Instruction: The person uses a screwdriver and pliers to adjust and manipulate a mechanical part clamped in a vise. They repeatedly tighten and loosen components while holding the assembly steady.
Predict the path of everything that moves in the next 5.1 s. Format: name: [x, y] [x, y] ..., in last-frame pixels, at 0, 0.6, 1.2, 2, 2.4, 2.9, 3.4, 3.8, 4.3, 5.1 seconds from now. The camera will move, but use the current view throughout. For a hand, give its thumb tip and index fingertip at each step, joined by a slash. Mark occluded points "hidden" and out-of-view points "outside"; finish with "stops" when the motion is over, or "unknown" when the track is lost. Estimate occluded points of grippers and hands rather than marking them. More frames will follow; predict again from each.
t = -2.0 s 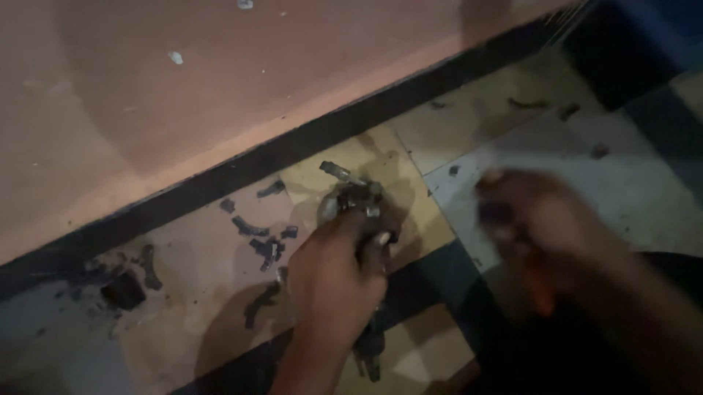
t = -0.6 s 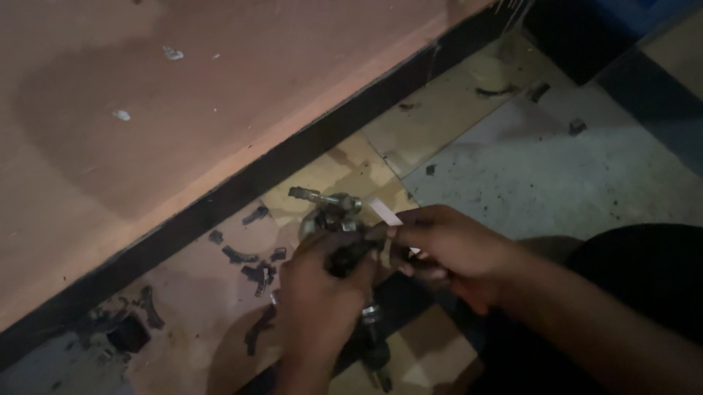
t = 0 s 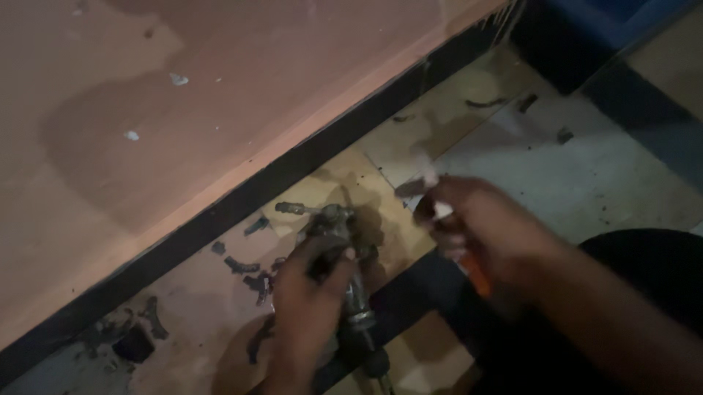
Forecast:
orange-handled utility knife: [448, 223] [403, 257] [374, 268] [373, 269] [370, 267] [384, 269] [402, 297] [397, 303] [400, 294] [402, 297]
left hand: [350, 254]/[345, 244] [333, 259]/[331, 255] [335, 262]/[334, 250] [343, 269]/[342, 253] [343, 272]/[346, 252] [342, 271]/[343, 254] [346, 271]/[333, 254] [346, 271]/[338, 250] [344, 270]/[347, 254] [346, 272]/[346, 250]
right hand: [424, 188]/[409, 206] [409, 277]/[406, 271] [385, 296]/[383, 280] [386, 321]/[387, 291] [381, 308]/[381, 284] [397, 305]/[395, 288] [391, 278]/[385, 296] [374, 268]/[366, 287] [391, 276]/[394, 295] [385, 272]/[404, 302]

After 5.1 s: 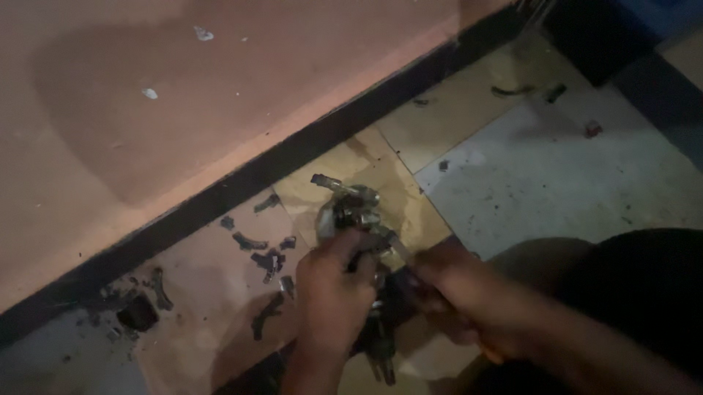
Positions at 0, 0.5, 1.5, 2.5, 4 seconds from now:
metal brake master cylinder with white reservoir: [360, 274] [357, 269] [354, 274] [358, 270] [334, 283]
orange-handled utility knife: [428, 283] [429, 280] [434, 281] [432, 278] [437, 229]
left hand: [370, 256]/[371, 232] [370, 251]/[367, 231] [399, 237]/[399, 218] [393, 261]/[382, 245] [370, 239]/[361, 222]
right hand: [411, 257]/[431, 288] [417, 263]/[429, 290] [421, 265]/[412, 281] [403, 256]/[411, 285] [433, 223]/[434, 227]

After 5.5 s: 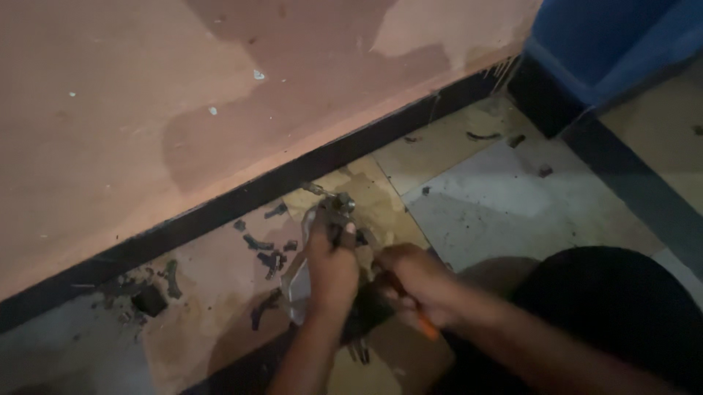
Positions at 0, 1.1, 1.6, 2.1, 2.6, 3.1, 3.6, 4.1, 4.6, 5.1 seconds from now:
metal brake master cylinder with white reservoir: [330, 272] [334, 263] [334, 263] [334, 263] [337, 264] [346, 262] [342, 263] [338, 263] [336, 272] [350, 246]
orange-handled utility knife: [394, 290] [424, 233] [420, 235] [406, 216] [395, 234] [402, 220] [400, 224] [403, 226] [532, 130] [482, 154]
small black rubber strip: hidden hidden hidden hidden hidden hidden [368, 228] [362, 232] [402, 193] [442, 154]
left hand: [349, 224]/[336, 204] [191, 192]/[260, 176] [199, 190]/[264, 177] [278, 189]/[272, 187] [321, 240]/[303, 236] [328, 244]/[303, 223] [327, 240]/[298, 217] [324, 244]/[299, 221] [322, 241]/[295, 221] [352, 219]/[346, 214]
right hand: [381, 257]/[380, 274] [409, 214]/[411, 241] [404, 217]/[407, 244] [390, 222]/[386, 229] [368, 237]/[366, 233] [373, 226]/[377, 233] [377, 223]/[376, 229] [383, 220]/[382, 230] [505, 130]/[490, 137] [451, 152]/[451, 160]

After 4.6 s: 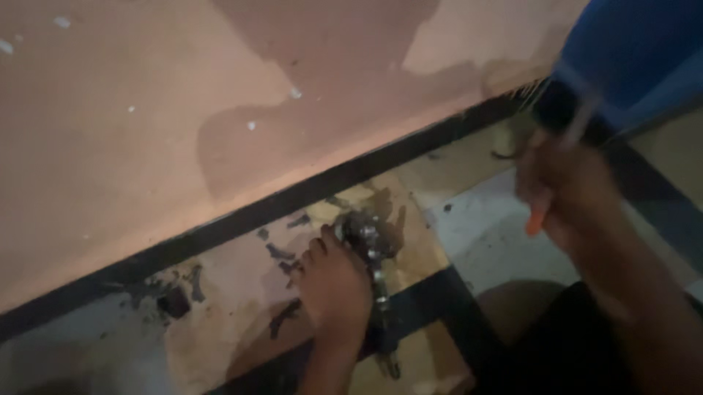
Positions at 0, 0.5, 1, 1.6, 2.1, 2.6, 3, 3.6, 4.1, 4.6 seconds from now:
metal brake master cylinder with white reservoir: [365, 279] [382, 256] [385, 252] [390, 247] [389, 249] [387, 252] [364, 237] stops
orange-handled utility knife: [567, 154] [513, 173] [515, 176] [522, 175] [522, 175] [526, 169] [487, 199] stops
small black rubber strip: [429, 207] [468, 174] [471, 179] [475, 178] [475, 177] [479, 175] [430, 211] [434, 220] [442, 223] [473, 215]
left hand: [348, 248]/[322, 226] [381, 228]/[374, 222] [377, 246]/[360, 229] [381, 243]/[380, 230] [380, 252]/[383, 235] [376, 257]/[377, 228] [399, 220]/[396, 213] [429, 227]/[424, 221] [423, 248]/[434, 227] [436, 276]/[439, 259]
right hand: [539, 151]/[524, 157] [483, 169]/[481, 177] [488, 169]/[485, 175] [492, 167]/[488, 175] [494, 170]/[492, 179] [489, 163]/[490, 185] [453, 204]/[447, 196] [447, 213]/[442, 203] [452, 213]/[445, 209] [470, 199]/[465, 207]

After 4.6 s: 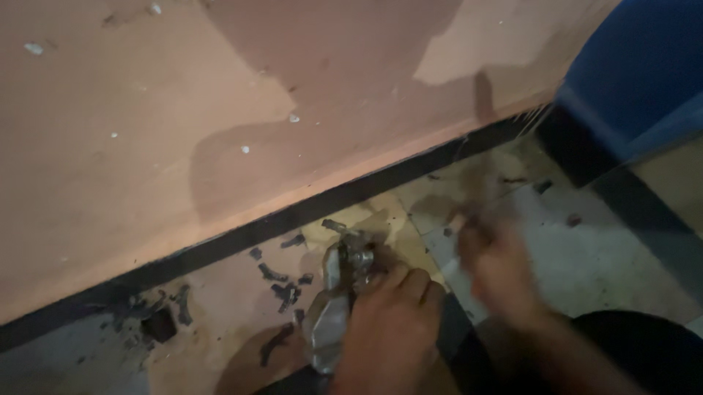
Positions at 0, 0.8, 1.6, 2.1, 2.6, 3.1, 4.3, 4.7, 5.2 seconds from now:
metal brake master cylinder with white reservoir: [343, 301] [350, 310] [355, 311] [354, 305] [351, 307] [355, 312] [354, 313] [361, 320] [356, 316]
orange-handled utility knife: [479, 233] [612, 177] [474, 244] [428, 243] [430, 240] [426, 237] [412, 245] [424, 242] [433, 230]
small black rubber strip: [465, 251] [512, 238] stops
left hand: [428, 320]/[431, 301] [397, 342]/[333, 261] [388, 328]/[317, 248] [380, 307]/[312, 243] [381, 304]/[309, 243] [390, 325]/[322, 240] [350, 260]/[348, 251] [360, 262]/[345, 243] [357, 266]/[343, 245]
right hand: [464, 234]/[459, 242] [598, 168]/[584, 161] [465, 249]/[456, 223] [433, 251]/[423, 228] [428, 247]/[419, 229] [429, 243]/[421, 221] [418, 259]/[404, 243] [430, 252]/[421, 233] [437, 239]/[431, 233]

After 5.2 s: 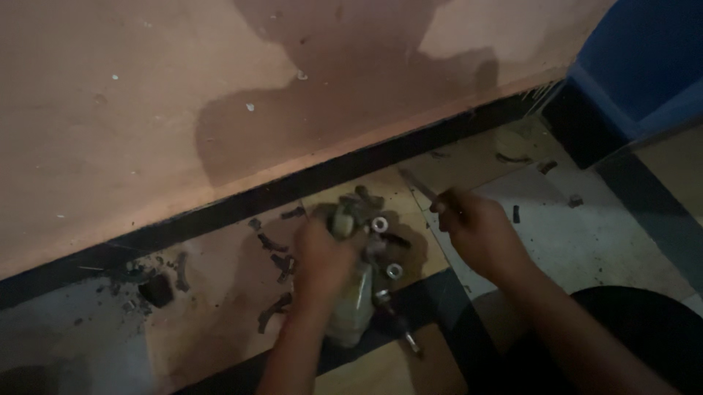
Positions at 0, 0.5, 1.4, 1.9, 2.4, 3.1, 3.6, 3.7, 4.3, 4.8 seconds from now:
metal brake master cylinder with white reservoir: [366, 272] [362, 282] [357, 272] [349, 274] [346, 278] [342, 272] [342, 266] stops
orange-handled utility knife: [439, 204] [440, 288] [443, 272] [433, 265] [411, 264] [411, 262] [432, 235] [434, 233] [440, 217] [432, 226]
left hand: [363, 237]/[349, 217] [361, 232]/[335, 227] [332, 219]/[314, 216] [326, 218]/[313, 221] [323, 218]/[310, 222] [319, 218]/[312, 221] [312, 218]/[305, 218] [313, 220]/[304, 216] [238, 200]/[252, 202] [350, 202]/[262, 197]
right hand: [443, 212]/[437, 207] [449, 295]/[461, 305] [450, 282]/[444, 272] [465, 273]/[438, 262] [434, 279]/[397, 260] [430, 282]/[408, 264] [452, 236]/[437, 233] [452, 238]/[437, 234] [461, 224]/[448, 218] [448, 238]/[440, 234]

